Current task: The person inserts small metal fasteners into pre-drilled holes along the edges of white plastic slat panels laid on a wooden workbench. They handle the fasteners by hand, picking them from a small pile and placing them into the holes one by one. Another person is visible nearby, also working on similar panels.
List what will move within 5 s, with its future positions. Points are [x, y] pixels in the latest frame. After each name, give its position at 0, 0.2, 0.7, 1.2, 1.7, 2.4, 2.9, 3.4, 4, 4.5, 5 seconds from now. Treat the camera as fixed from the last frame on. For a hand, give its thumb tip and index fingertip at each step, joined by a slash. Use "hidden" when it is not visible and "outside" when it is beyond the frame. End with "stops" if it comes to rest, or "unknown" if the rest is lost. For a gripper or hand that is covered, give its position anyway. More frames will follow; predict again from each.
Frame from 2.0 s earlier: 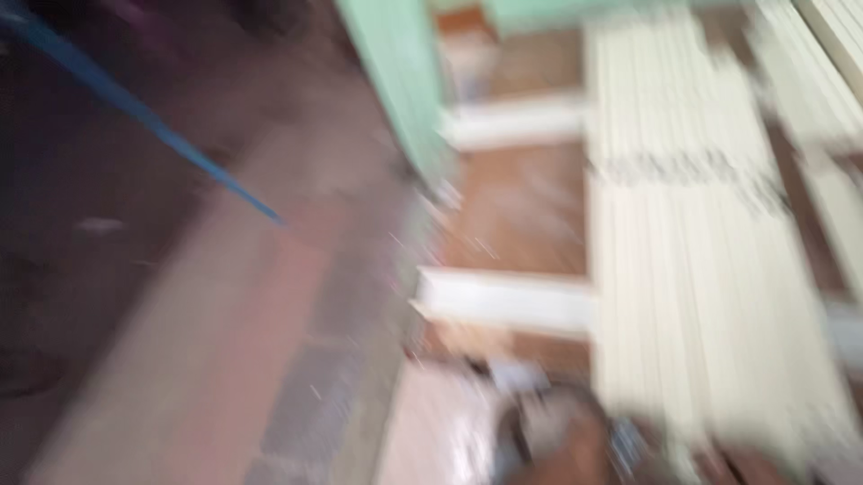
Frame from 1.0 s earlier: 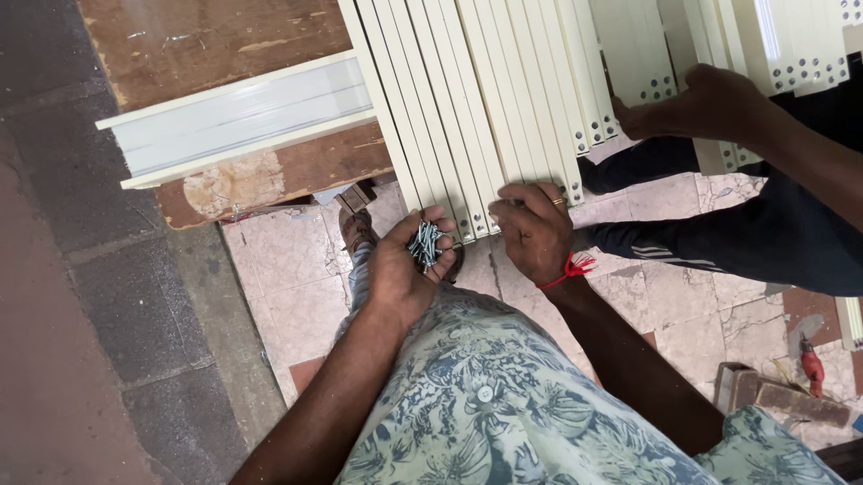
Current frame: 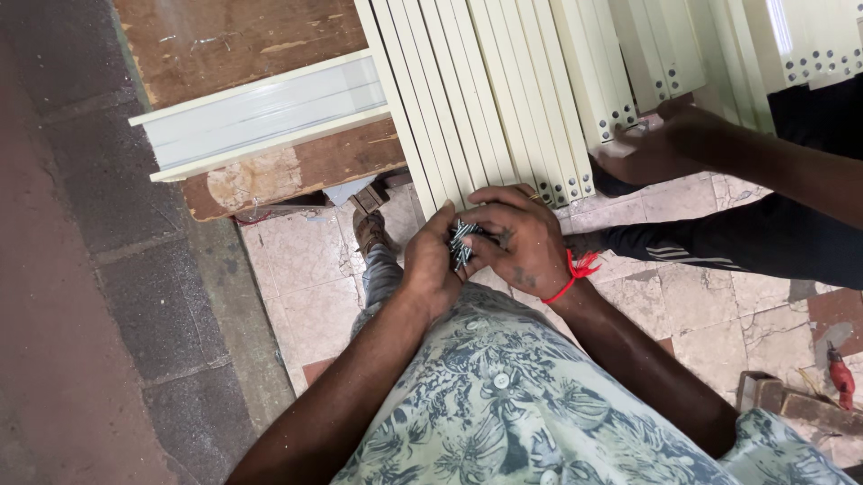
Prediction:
handful of metal screws: [461, 242] [459, 243] [466, 244] [465, 244] [449, 245] [450, 246] [451, 244] [466, 241] [465, 241] [473, 244] [464, 214]
small metal screw: hidden hidden [482, 224] [493, 223] [510, 211] [505, 208] hidden hidden hidden hidden hidden
small metal screw: hidden hidden hidden hidden hidden hidden hidden hidden hidden [482, 208] [506, 176]
left hand: [447, 206]/[476, 214] [455, 210]/[476, 215] [471, 211]/[476, 219] [479, 215]/[479, 220] [452, 218]/[462, 213] [452, 219]/[465, 215] [452, 216]/[467, 213] [454, 210]/[472, 213] [462, 211]/[477, 212] [476, 207]/[485, 214] [458, 182]/[481, 185]
right hand: [469, 241]/[466, 216] [472, 239]/[473, 219] [485, 228]/[492, 216] [508, 220]/[506, 211] [516, 216]/[513, 210] [515, 217]/[509, 210] [519, 224]/[510, 214] [473, 241]/[471, 219] [479, 223]/[479, 211] [485, 217]/[489, 203] [515, 186]/[515, 174]

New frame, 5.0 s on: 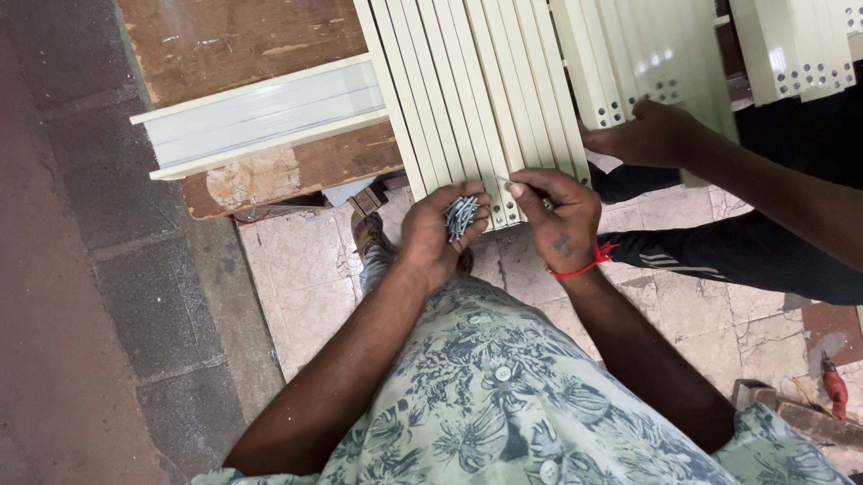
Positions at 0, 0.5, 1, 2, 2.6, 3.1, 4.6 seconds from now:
handful of metal screws: [460, 217] [441, 222] [436, 225] [467, 236] [435, 224] [439, 224] [462, 237]
small metal screw: [502, 181] [486, 211] hidden hidden hidden hidden hidden
small metal screw: hidden hidden hidden [483, 193] [487, 216] [489, 217] hidden
left hand: [454, 186]/[477, 189] [419, 190]/[456, 192] [415, 194]/[451, 195] [460, 201]/[480, 208] [423, 192]/[452, 196] [424, 193]/[454, 195] [466, 200]/[477, 205]
right hand: [511, 190]/[511, 178] [499, 213]/[488, 206] [496, 213]/[489, 202] [495, 197]/[494, 185] [502, 223]/[492, 218] [499, 224]/[494, 217] [487, 202]/[484, 191]

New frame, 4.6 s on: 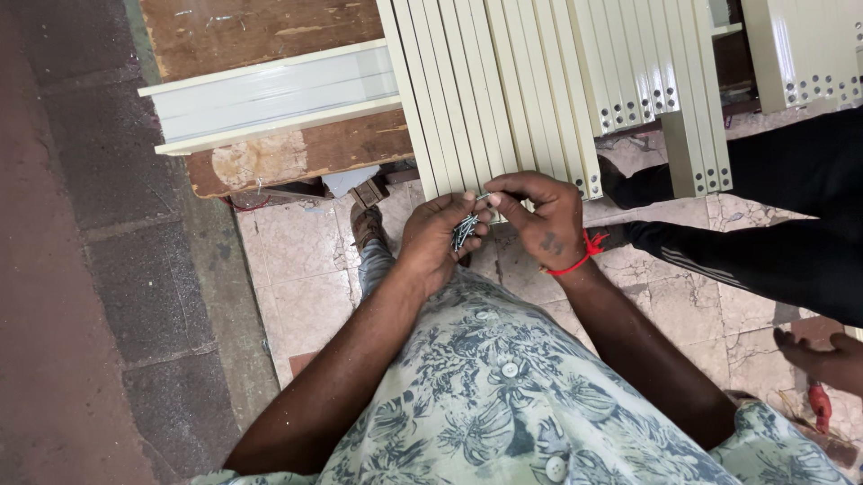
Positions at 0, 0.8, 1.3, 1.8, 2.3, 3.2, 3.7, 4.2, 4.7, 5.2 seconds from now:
handful of metal screws: [464, 232] [424, 213] [445, 221] [456, 226] [453, 235] [425, 216] [445, 227] [459, 234] [458, 226] [406, 215]
small metal screw: hidden hidden hidden [464, 196] [479, 198] [479, 211] hidden hidden hidden hidden
left hand: [471, 194]/[481, 201] [409, 180]/[437, 184] [426, 184]/[454, 187] [453, 189]/[465, 191] [471, 202]/[474, 203] [416, 185]/[439, 183] [425, 187]/[452, 190] [440, 191]/[466, 200] [455, 200]/[472, 199] [393, 187]/[417, 181]
right hand: [491, 197]/[489, 186] [487, 207]/[482, 204] [470, 207]/[463, 188] [472, 203]/[469, 193] [486, 196]/[481, 187] [493, 221]/[483, 214] [466, 218]/[459, 199] [465, 212]/[462, 205] [468, 198]/[465, 190] [484, 211]/[479, 206]

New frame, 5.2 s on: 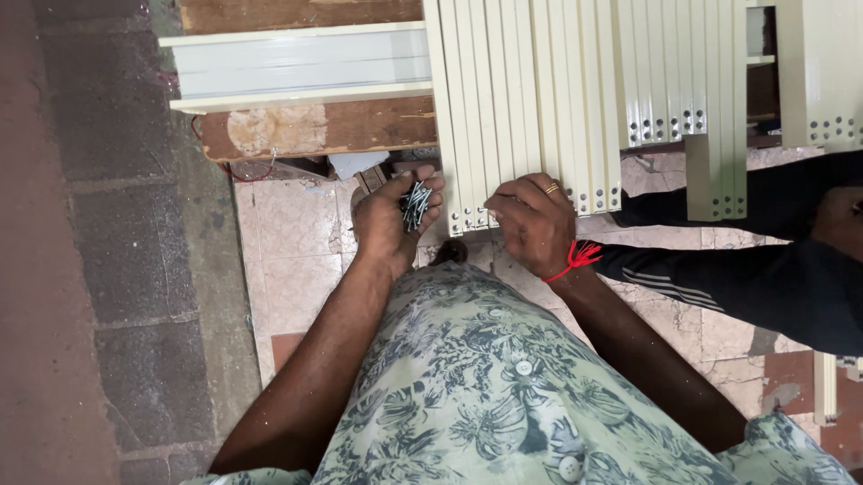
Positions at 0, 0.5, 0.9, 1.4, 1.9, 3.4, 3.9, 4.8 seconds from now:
handful of metal screws: [415, 205] [422, 206] [448, 215] [455, 232] [462, 225] [425, 208] [447, 218] [456, 240]
left hand: [406, 175]/[430, 172] [414, 176]/[439, 174] [435, 177]/[463, 182] [452, 196]/[471, 189] [459, 196]/[462, 167] [427, 181]/[438, 170] [441, 184]/[464, 185] [479, 217]/[481, 226]
right hand: [495, 210]/[491, 204] [489, 210]/[485, 198] [464, 205]/[462, 182] [466, 214]/[466, 197] [473, 204]/[463, 189] [489, 219]/[482, 208] [464, 211]/[460, 192] [481, 205]/[472, 199]

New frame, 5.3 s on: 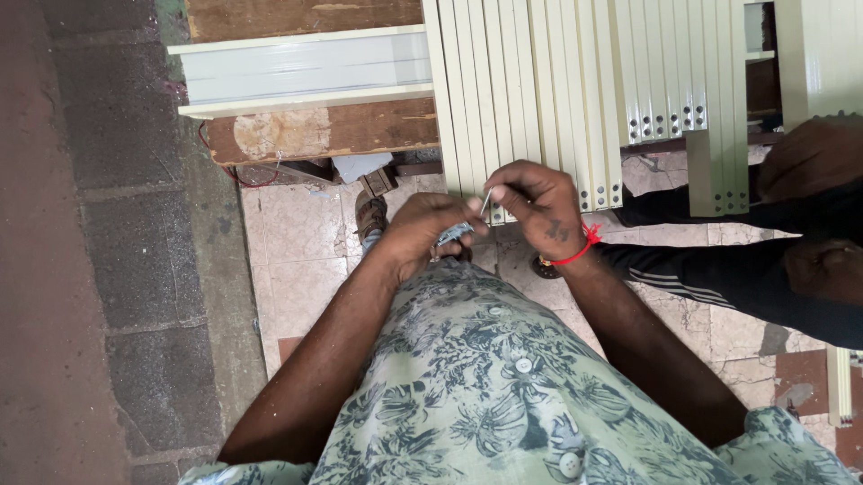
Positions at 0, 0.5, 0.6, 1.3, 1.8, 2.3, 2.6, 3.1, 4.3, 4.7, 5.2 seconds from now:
handful of metal screws: [453, 234] [414, 211] [416, 212] [419, 212] [445, 227] [450, 225] [453, 227] [445, 219] [425, 211] [438, 215] [419, 202]
left hand: [474, 206]/[478, 214] [417, 193]/[427, 177] [419, 193]/[429, 178] [417, 179]/[439, 178] [432, 176]/[459, 183] [439, 188]/[460, 191] [444, 190]/[462, 192] [460, 186]/[461, 185] [414, 179]/[439, 177] [428, 172]/[450, 178] [415, 146]/[447, 162]
right hand: [494, 191]/[488, 187] [482, 204]/[480, 199] [482, 205]/[480, 200] [479, 208]/[475, 186] [452, 221]/[448, 204] [463, 214]/[457, 204] [463, 209]/[461, 201] [482, 184]/[478, 172] [482, 218]/[479, 200] [452, 212]/[439, 189] [438, 194]/[426, 179]

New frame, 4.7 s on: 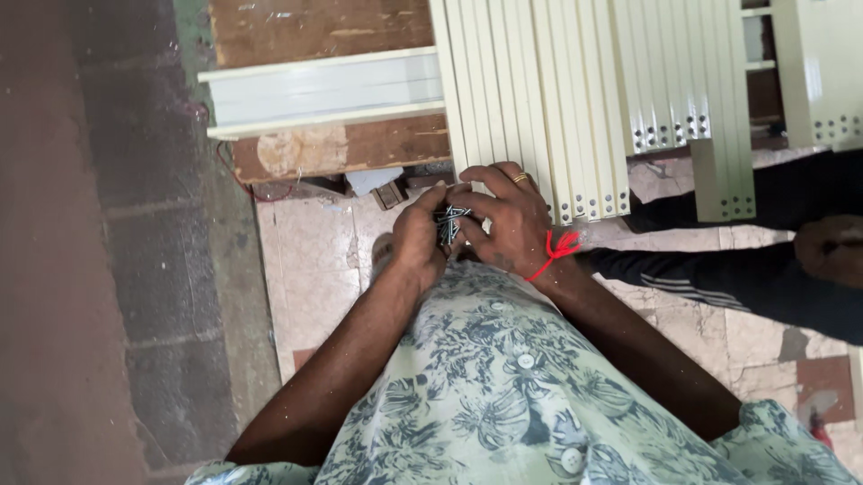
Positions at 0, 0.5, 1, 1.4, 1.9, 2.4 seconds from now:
handful of metal screws: [449, 225] [431, 212] [428, 219] [444, 215] [400, 212] [401, 211]
small metal screw: hidden hidden [468, 195] [488, 203] [478, 237] hidden
left hand: [439, 183]/[461, 189] [426, 159]/[458, 174] [453, 189]/[459, 184] [463, 188]/[472, 192] [413, 183]/[426, 190] [415, 183]/[428, 190]
right hand: [464, 222]/[451, 200] [449, 204]/[438, 191] [462, 204]/[471, 188] [502, 210]/[505, 203] [482, 238]/[482, 232] [480, 241]/[477, 235]

